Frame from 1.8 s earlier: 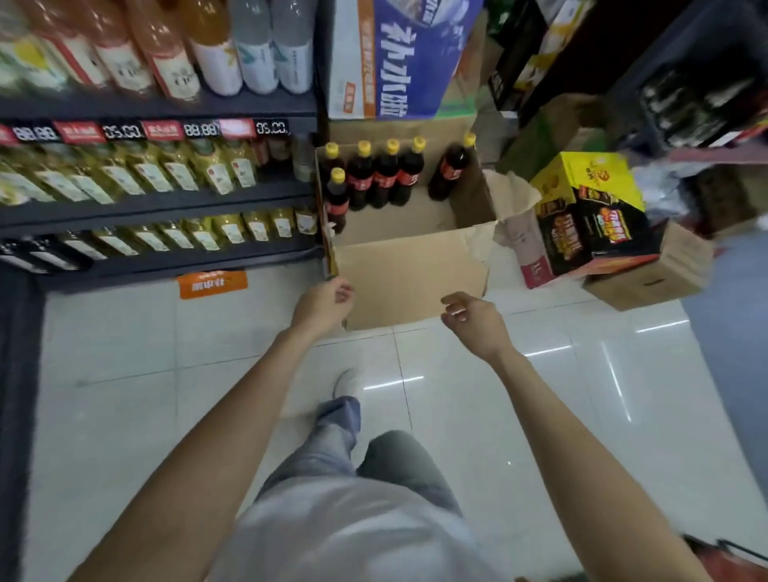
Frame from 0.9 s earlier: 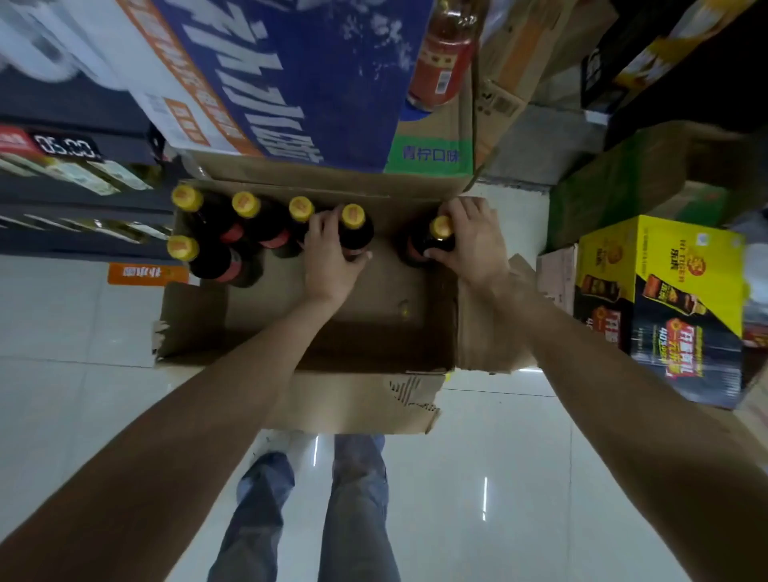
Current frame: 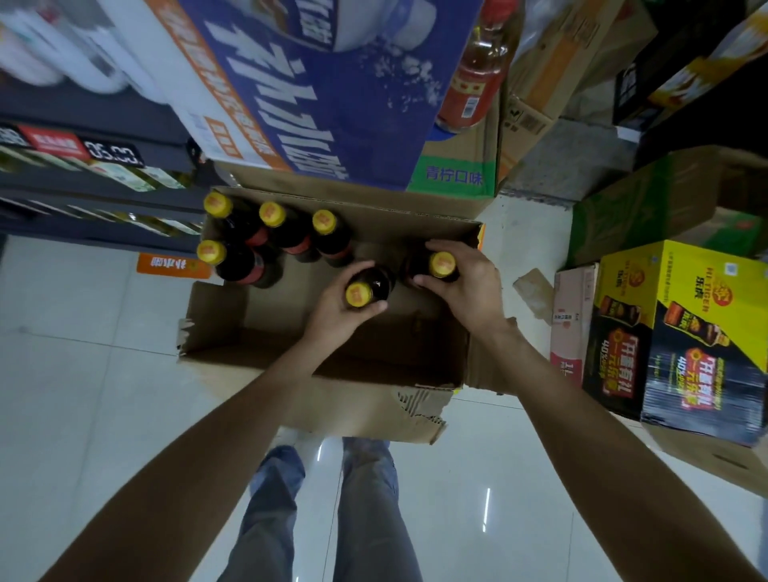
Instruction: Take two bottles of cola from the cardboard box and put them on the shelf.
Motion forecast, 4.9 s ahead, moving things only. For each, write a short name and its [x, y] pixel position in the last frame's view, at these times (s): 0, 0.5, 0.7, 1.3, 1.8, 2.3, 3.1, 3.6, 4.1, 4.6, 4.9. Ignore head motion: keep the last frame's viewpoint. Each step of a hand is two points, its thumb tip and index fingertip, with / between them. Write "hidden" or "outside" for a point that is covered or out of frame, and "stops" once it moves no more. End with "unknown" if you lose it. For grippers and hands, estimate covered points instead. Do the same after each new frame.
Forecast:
cola bottle with yellow cap: [370, 287] outside hidden hidden hidden hidden hidden hidden hidden hidden hidden
cola bottle with yellow cap: [432, 265] outside hidden hidden hidden hidden hidden hidden hidden hidden hidden
left hand: [382, 304]/[372, 266] outside outside unknown
right hand: [416, 277]/[429, 244] [61, 352]/[34, 315] outside unknown

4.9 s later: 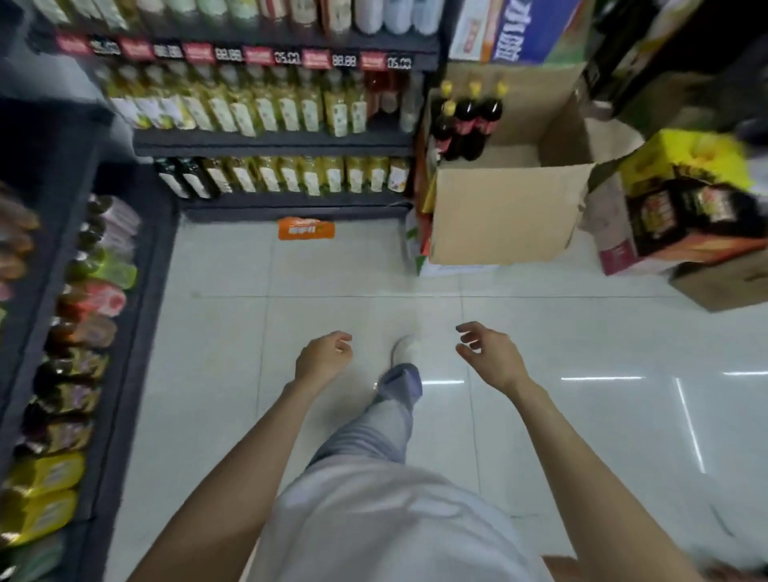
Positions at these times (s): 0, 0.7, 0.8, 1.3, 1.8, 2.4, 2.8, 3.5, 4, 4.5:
cola bottle with yellow cap: [444, 130] [444, 130] [444, 126] [439, 137] [455, 96] [218, 403] outside hidden hidden hidden
cola bottle with yellow cap: [485, 122] [485, 122] [485, 122] [488, 114] [515, 64] [252, 279] outside hidden hidden hidden
left hand: [347, 348]/[352, 338] [456, 129]/[440, 117] [453, 133]/[432, 117] [446, 144]/[428, 122] [475, 95]/[433, 101] [230, 376]/[168, 406] outside unknown
right hand: [458, 345]/[456, 329] [517, 129]/[513, 116] [505, 125]/[504, 105] [482, 128]/[489, 104] [508, 86]/[506, 49] [258, 310]/[223, 251] outside unknown

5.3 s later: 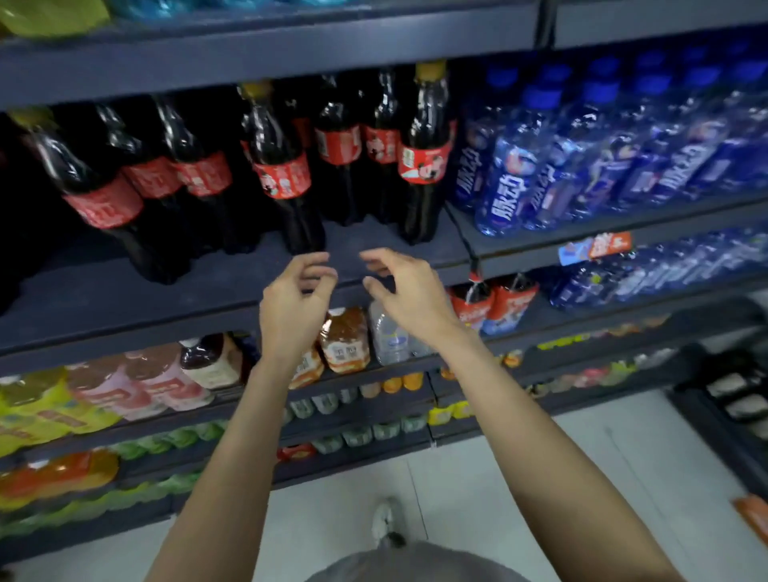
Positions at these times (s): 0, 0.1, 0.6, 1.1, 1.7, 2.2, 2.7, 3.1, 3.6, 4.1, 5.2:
cola bottle with yellow cap: outside outside outside outside outside outside outside outside outside outside [219, 194]
cola bottle with yellow cap: outside outside outside outside outside outside outside outside outside outside [331, 176]
left hand: [327, 267]/[327, 253] [383, 297]/[385, 287] outside outside outside outside outside outside unknown
right hand: [368, 277]/[363, 251] [428, 316]/[422, 297] outside outside outside outside outside outside outside outside [306, 173]/[347, 131]

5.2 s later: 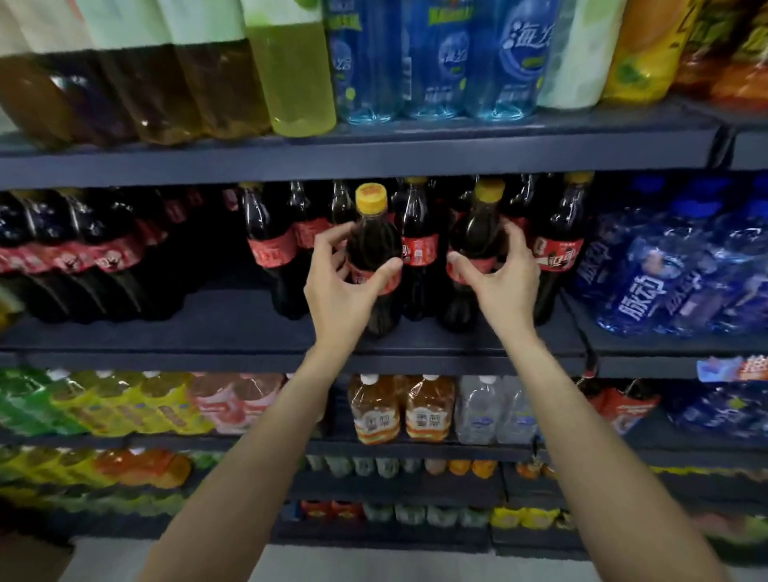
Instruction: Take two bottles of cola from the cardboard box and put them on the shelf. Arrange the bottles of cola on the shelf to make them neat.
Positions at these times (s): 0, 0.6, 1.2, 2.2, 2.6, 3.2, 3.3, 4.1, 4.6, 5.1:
cola bottle with yellow cap: [229, 199] [229, 199] [229, 199] [225, 202] [214, 199] [206, 201] [206, 198] [197, 198] stops
cola bottle with yellow cap: hidden hidden hidden [272, 229] [272, 229] [272, 229] [272, 229] [272, 229] [269, 230] [216, 237]
cola bottle with yellow cap: [274, 250] [274, 250] [274, 250] [274, 250] [274, 250] [274, 250] [274, 250] [274, 250] [273, 248] [250, 250]
left hand: [402, 260]/[357, 227] [396, 272]/[345, 215] [312, 341]/[307, 302] [139, 282]/[87, 245] [137, 282]/[88, 246] [135, 282]/[87, 247] [135, 281]/[88, 248] [123, 294]/[103, 267] [270, 267]/[252, 221] [231, 268]/[192, 236]
right hand: [449, 253]/[492, 220] [449, 267]/[505, 225] [370, 331]/[364, 309] [240, 244]/[230, 200] [243, 235]/[258, 204] [217, 225]/[239, 185] [217, 222]/[238, 181] [215, 261]/[220, 218] [252, 275]/[302, 245] [241, 277]/[279, 241]

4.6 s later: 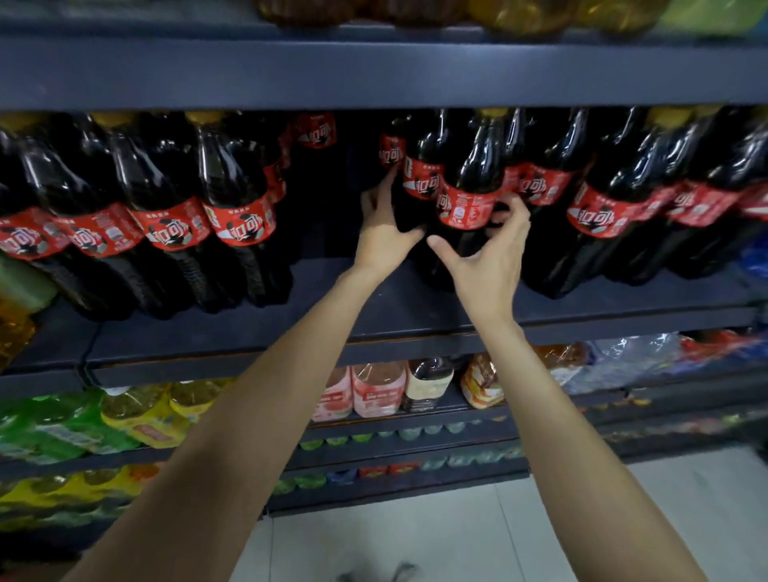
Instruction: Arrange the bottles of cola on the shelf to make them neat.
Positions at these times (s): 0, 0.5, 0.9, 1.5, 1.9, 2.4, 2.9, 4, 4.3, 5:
cola bottle with yellow cap: [424, 179] [348, 189] [319, 155] [315, 155] [276, 183] hidden hidden hidden hidden hidden
cola bottle with yellow cap: [467, 204] [435, 206] [399, 191] [385, 187] [326, 176] stops
cola bottle with yellow cap: [392, 150] [392, 150] [392, 150] [392, 150] [392, 150] [392, 150] [401, 152] [306, 216] stops
cola bottle with yellow cap: [514, 178] [514, 178] [514, 178] [514, 178] [514, 178] [514, 178] [514, 178] [514, 178] [514, 178] [481, 195]
left hand: [426, 227]/[393, 166] [366, 230]/[313, 188] [337, 199]/[293, 168] [338, 227]/[299, 169] [287, 230]/[227, 195] [287, 247]/[238, 208] [275, 264]/[209, 220] [345, 288]/[330, 256] [472, 245]/[442, 195] [464, 225]/[447, 171]
right hand: [431, 239]/[498, 198] [412, 243]/[462, 194] [383, 229]/[427, 176] [370, 229]/[408, 172] [324, 219]/[348, 162] [325, 228]/[354, 168] [379, 194]/[429, 160] [380, 261]/[395, 221] [520, 264]/[528, 234] [456, 245]/[495, 194]

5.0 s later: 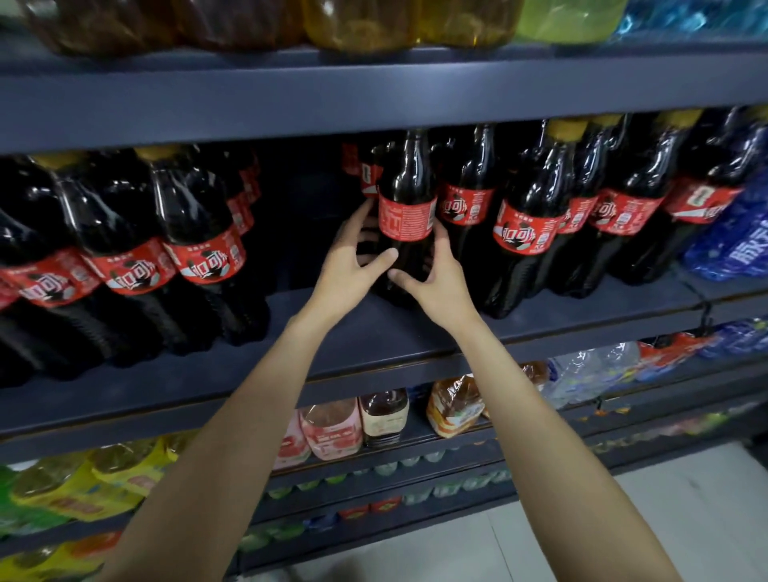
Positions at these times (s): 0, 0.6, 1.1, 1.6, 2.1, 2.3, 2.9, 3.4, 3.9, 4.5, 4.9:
cola bottle with yellow cap: [406, 218] [322, 218] [313, 202] [302, 180] [288, 160] [283, 167] [283, 167] [283, 167] [283, 167] hidden hidden
cola bottle with yellow cap: [352, 158] [352, 158] [352, 158] [352, 158] [352, 158] [352, 158] [356, 156] [326, 196] [310, 204] [291, 174] [285, 198]
cola bottle with yellow cap: [372, 178] [372, 178] [372, 178] [372, 178] [372, 178] [372, 178] [385, 178] [385, 199] [366, 205] [355, 201] [346, 210]
left hand: [394, 250]/[372, 197] [220, 271]/[159, 241] [238, 283]/[168, 240] [257, 301]/[180, 259] [250, 304]/[183, 267] [269, 305]/[246, 273] [366, 195]/[334, 150] [351, 224]/[290, 188] [339, 254]/[282, 193] [312, 252]/[273, 202] [323, 286]/[295, 246]
right hand: [389, 271]/[426, 215] [317, 274]/[339, 203] [307, 249]/[343, 181] [287, 221]/[328, 160] [281, 213]/[317, 155] [313, 222]/[325, 169] [370, 215]/[413, 164] [363, 239]/[418, 174] [365, 257]/[403, 173] [346, 251]/[388, 167] [339, 260]/[379, 174]

